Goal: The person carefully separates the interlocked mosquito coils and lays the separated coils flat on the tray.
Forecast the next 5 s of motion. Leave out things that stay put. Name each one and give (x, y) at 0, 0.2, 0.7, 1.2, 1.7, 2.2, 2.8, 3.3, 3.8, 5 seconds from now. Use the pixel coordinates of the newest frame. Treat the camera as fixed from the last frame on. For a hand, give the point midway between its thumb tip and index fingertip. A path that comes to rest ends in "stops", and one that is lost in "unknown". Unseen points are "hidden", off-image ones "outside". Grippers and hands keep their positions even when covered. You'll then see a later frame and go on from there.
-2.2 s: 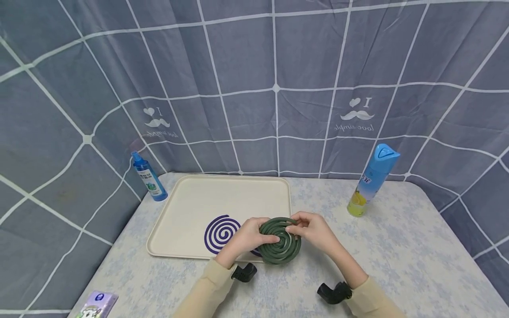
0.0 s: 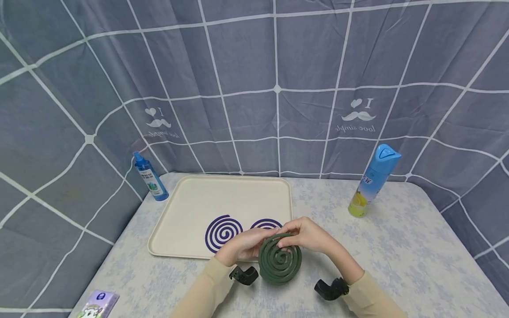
green spiral mosquito coil: (280, 258) (280, 254) (281, 254) (276, 238) (276, 233) (274, 224) (252, 213) (230, 197) stops
green spiral mosquito coil: (281, 258) (281, 253) (283, 252) (278, 234) (279, 230) (280, 219) (282, 204) (278, 196) (274, 196) (270, 198)
left hand: (279, 237) (277, 234) (279, 232) (266, 218) (263, 215) (257, 211) (234, 205) (212, 193) (212, 195) (221, 203)
right hand: (274, 242) (276, 238) (274, 235) (282, 229) (289, 227) (289, 221) (288, 211) (284, 201) (281, 200) (279, 196)

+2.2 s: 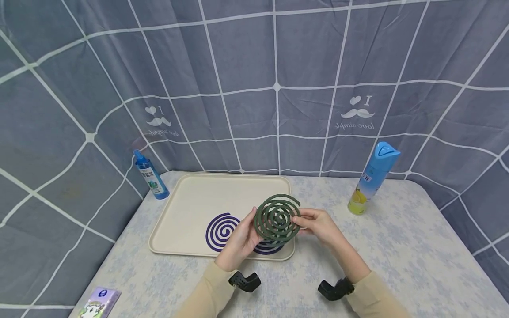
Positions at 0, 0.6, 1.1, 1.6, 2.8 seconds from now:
green spiral mosquito coil: (274, 222) (252, 210) (230, 195) stops
green spiral mosquito coil: (280, 216) (282, 202) (278, 194) (274, 194) (270, 196)
left hand: (258, 209) (234, 203) (212, 191) (213, 193) (221, 202)
right hand: (289, 218) (288, 209) (284, 199) (281, 197) (279, 194)

